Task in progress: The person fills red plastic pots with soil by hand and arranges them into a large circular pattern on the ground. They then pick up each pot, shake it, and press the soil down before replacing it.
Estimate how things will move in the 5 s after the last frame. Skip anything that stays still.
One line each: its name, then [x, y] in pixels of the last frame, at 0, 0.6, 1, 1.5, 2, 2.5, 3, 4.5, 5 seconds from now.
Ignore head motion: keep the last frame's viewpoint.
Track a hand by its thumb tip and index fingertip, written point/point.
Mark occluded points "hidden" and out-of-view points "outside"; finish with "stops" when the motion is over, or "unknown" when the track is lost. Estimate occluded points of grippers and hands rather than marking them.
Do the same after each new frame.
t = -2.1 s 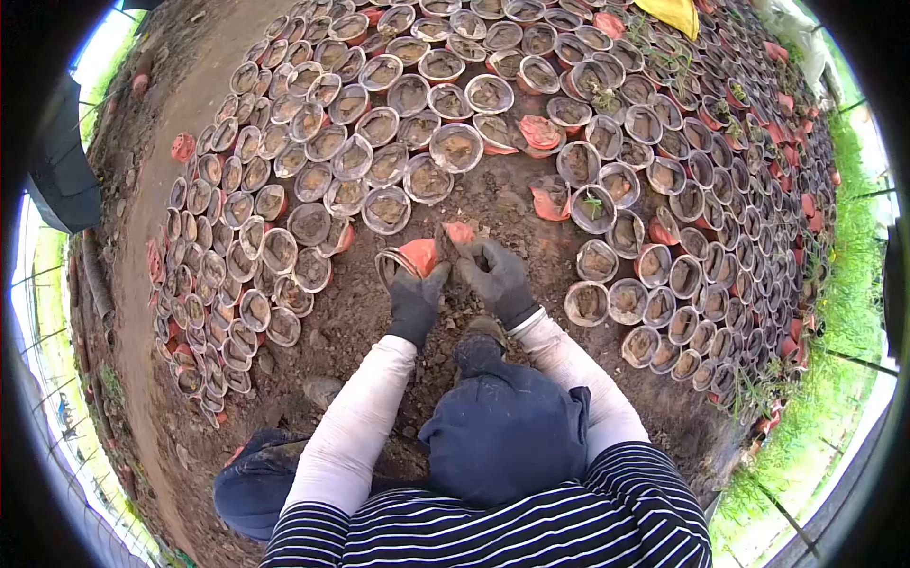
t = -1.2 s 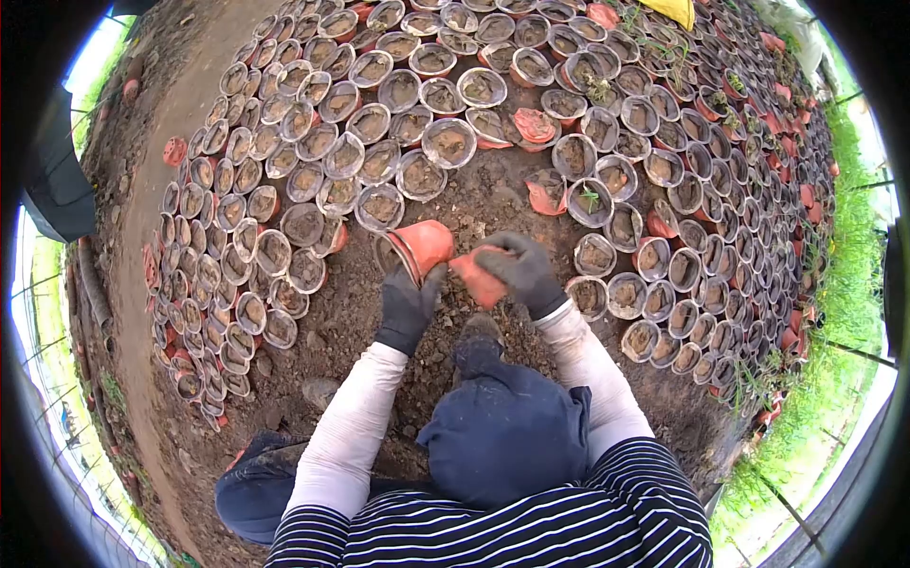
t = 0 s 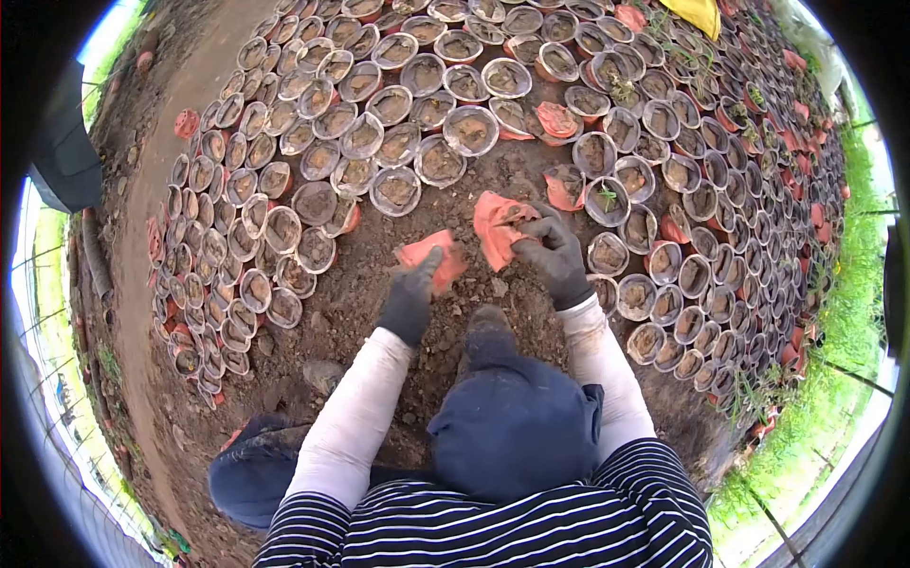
stack of red plastic pots: [431, 261] [434, 264] [427, 259] [436, 270] [410, 253] [444, 275] [436, 263] [447, 243] [441, 255]
red plastic pot: [500, 227] [477, 238] [517, 217] [474, 245] [447, 254] [474, 252] [477, 240] hidden hidden
left hand: [436, 270]/[437, 247] [441, 266]/[444, 243] [421, 247]/[437, 233] [437, 256]/[449, 243] [422, 264]/[430, 246] [430, 250]/[459, 238] [447, 263]/[458, 237] [448, 257]/[459, 243] [438, 271]/[443, 254]
right hand: [520, 246]/[525, 237] [494, 256]/[500, 241] [542, 225]/[544, 223] [483, 264]/[489, 227] [497, 248]/[479, 222] [484, 247]/[477, 226] [492, 282]/[491, 209] [519, 213]/[526, 185] [555, 189]/[554, 176]

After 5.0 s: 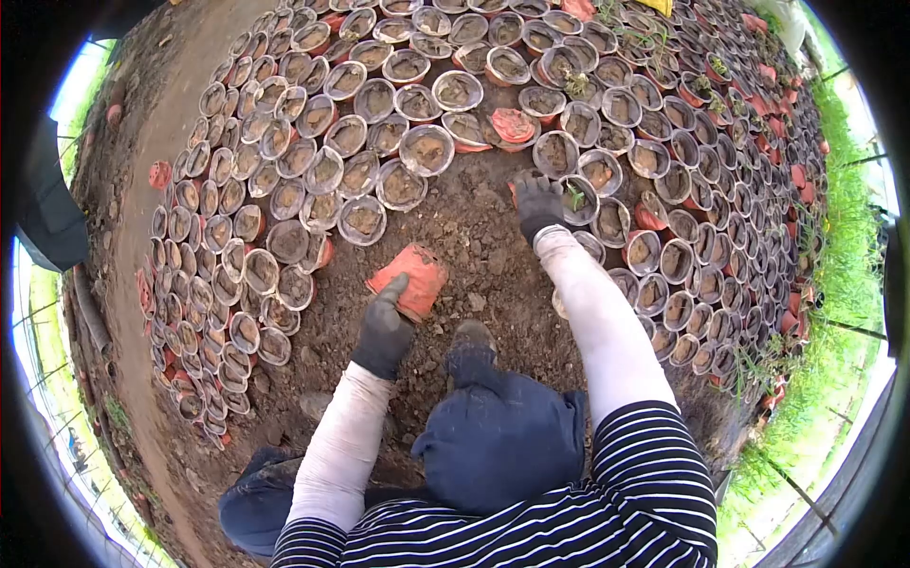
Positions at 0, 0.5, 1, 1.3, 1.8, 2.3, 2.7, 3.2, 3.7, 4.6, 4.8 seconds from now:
stack of red plastic pots: [409, 280] [402, 298] [398, 298] [393, 304] [392, 304] [391, 306] [392, 306] [395, 306] [387, 295] [408, 293] [413, 300]
red plastic pot: [523, 189] [535, 224] [495, 224] [497, 227] [498, 209] [493, 221] [491, 241] [477, 226] [490, 209] [443, 258] [435, 265]
left hand: [409, 296]/[412, 278] [399, 313]/[401, 293] [401, 309]/[404, 287] [392, 319]/[396, 301] [392, 317]/[394, 299] [391, 319]/[392, 301] [390, 318]/[398, 301] [395, 314]/[397, 296] [385, 296]/[395, 283] [378, 275]/[411, 260] [392, 276]/[422, 263]
right hand: [519, 195]/[517, 183] [525, 229]/[524, 225] [496, 243]/[504, 229] [498, 239]/[514, 205] [480, 222]/[486, 219] [488, 228]/[501, 209] [491, 235]/[501, 218] [481, 243]/[497, 214] [515, 217]/[518, 208] [469, 261]/[465, 250] [462, 269]/[456, 255]

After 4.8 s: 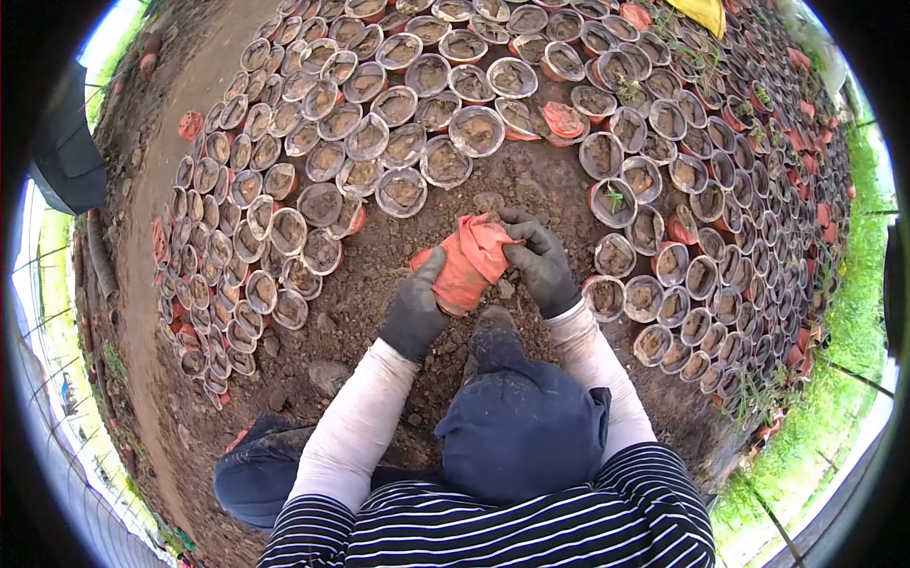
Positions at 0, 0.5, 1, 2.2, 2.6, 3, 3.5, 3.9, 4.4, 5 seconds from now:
stack of red plastic pots: [452, 277] [456, 272] [464, 262] [448, 262] [441, 261] [444, 274] [437, 273] [360, 264] [198, 343] [200, 415]
crumpled red plastic pot: [563, 121] [563, 121] [563, 121] [557, 113] [562, 132] [554, 203] [546, 214] [431, 256] [157, 347] [120, 358]
red plastic pot with soil: hidden hidden hidden hidden [561, 146] [537, 228] [511, 233] hidden hidden hidden
left hand: [435, 250]/[465, 241] [461, 268]/[465, 244] [426, 241]/[462, 222] [433, 245]/[454, 238] [427, 245]/[446, 237] [428, 262]/[447, 251] [423, 265]/[435, 251] [393, 264]/[400, 252] [205, 352]/[184, 319] [175, 391]/[124, 348]
right hand: [508, 252]/[504, 238] [475, 269]/[495, 234] [471, 296]/[469, 223] [552, 132]/[559, 116] [578, 133]/[582, 134] [564, 213]/[565, 206] [553, 208]/[545, 180] [457, 242]/[439, 220] [211, 284]/[170, 252] [137, 274]/[123, 269]

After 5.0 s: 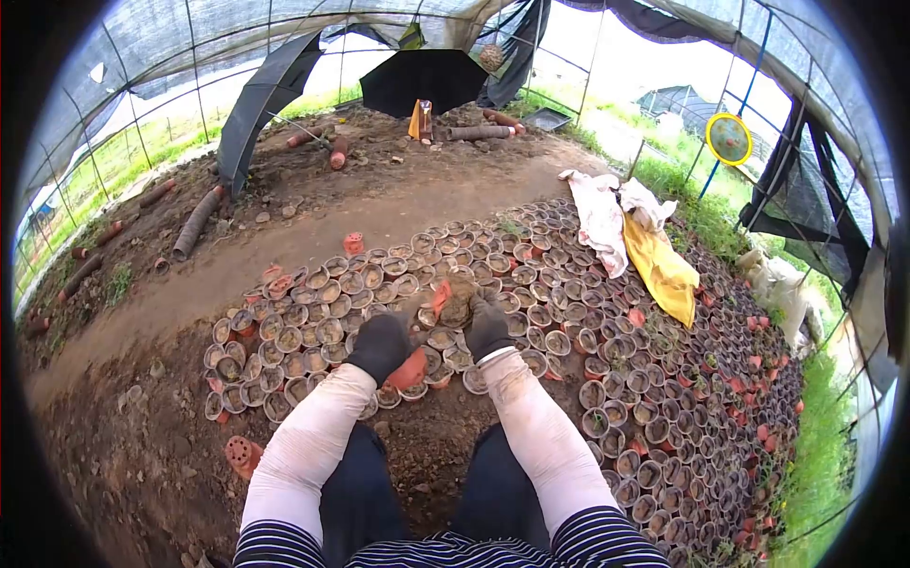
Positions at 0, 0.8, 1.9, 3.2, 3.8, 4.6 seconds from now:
stack of red plastic pots: [405, 364] [403, 376] [397, 377] [414, 377] [412, 374] [432, 313]
crumpled red plastic pot: [454, 300] [438, 325] [437, 324] [446, 315] [467, 314] [449, 294]
left hand: [420, 339]/[412, 299] [423, 346]/[421, 338] [414, 338]/[406, 331] [424, 337]/[419, 336] [421, 336]/[421, 333] [399, 286]/[421, 280]
right hand: [469, 292]/[460, 283] [449, 308]/[444, 309] [445, 328]/[448, 318] [455, 313]/[462, 291] [483, 298]/[483, 293] [437, 332]/[451, 278]

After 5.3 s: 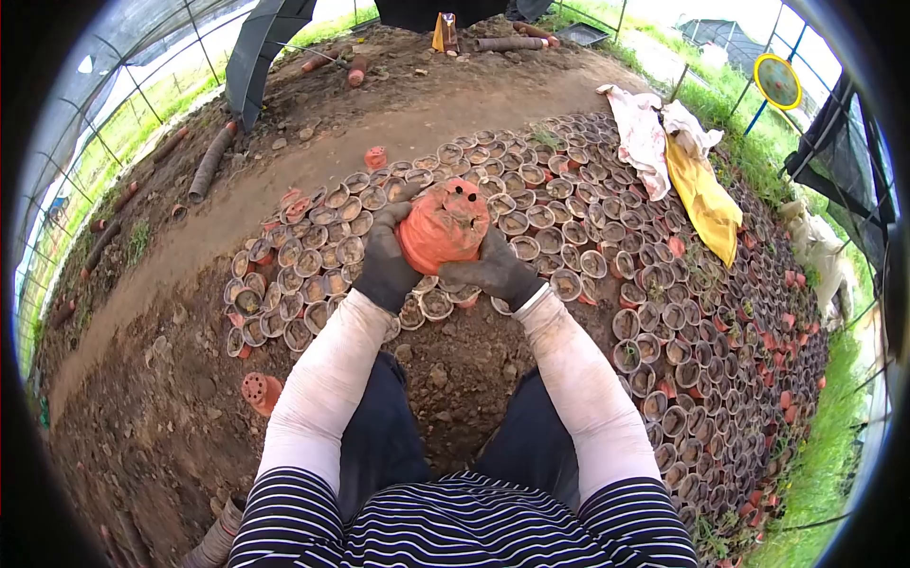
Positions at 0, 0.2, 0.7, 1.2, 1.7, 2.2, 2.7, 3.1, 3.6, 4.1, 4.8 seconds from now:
stack of red plastic pots: [444, 227] [444, 224] [475, 232] [444, 272] [474, 274] [459, 276] [468, 272] [468, 291] [488, 310] [522, 328] [524, 330]
red plastic pot with soil: hidden hidden hidden [566, 355] [553, 369] [593, 344] [564, 391] [569, 395] [578, 353] [573, 367] [585, 353]
left hand: [402, 203]/[424, 184] [400, 194]/[437, 185] [436, 208]/[466, 202] [433, 271]/[432, 253] [468, 264]/[465, 256] [448, 264]/[448, 255] [461, 265]/[459, 253] [462, 289]/[458, 274] [481, 303]/[482, 294] [511, 324]/[517, 320] [510, 325]/[522, 324]
right hand: [442, 273]/[448, 203] [435, 279]/[440, 210] [478, 281]/[469, 217] [589, 345]/[591, 348] [558, 362]/[560, 351] [603, 340]/[608, 328] [556, 385]/[572, 369] [565, 383]/[575, 377] [583, 351]/[593, 344] [582, 361]/[587, 357] [598, 338]/[598, 336]

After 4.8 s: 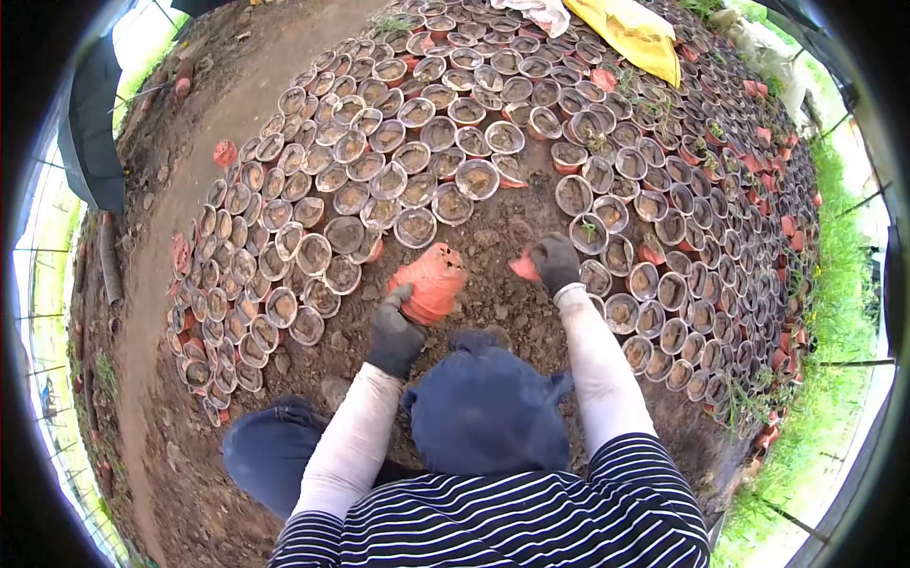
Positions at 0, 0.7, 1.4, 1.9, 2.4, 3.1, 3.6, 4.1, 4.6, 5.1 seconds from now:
red plastic pot with soil: [528, 264] [455, 268] hidden hidden hidden hidden hidden hidden hidden hidden
red plastic pot with pale rim: [594, 310] [594, 310] [594, 310] [579, 336] [578, 347] [566, 351] [572, 324] [564, 297] [454, 279] [448, 280]
right hand: [536, 241]/[535, 237] [450, 292]/[474, 233] [447, 309]/[446, 264] [570, 325]/[585, 318] [557, 337]/[567, 328] [546, 345]/[557, 334] [567, 307]/[574, 303] [559, 291]/[570, 279] [452, 276]/[458, 242] [452, 295]/[471, 218]

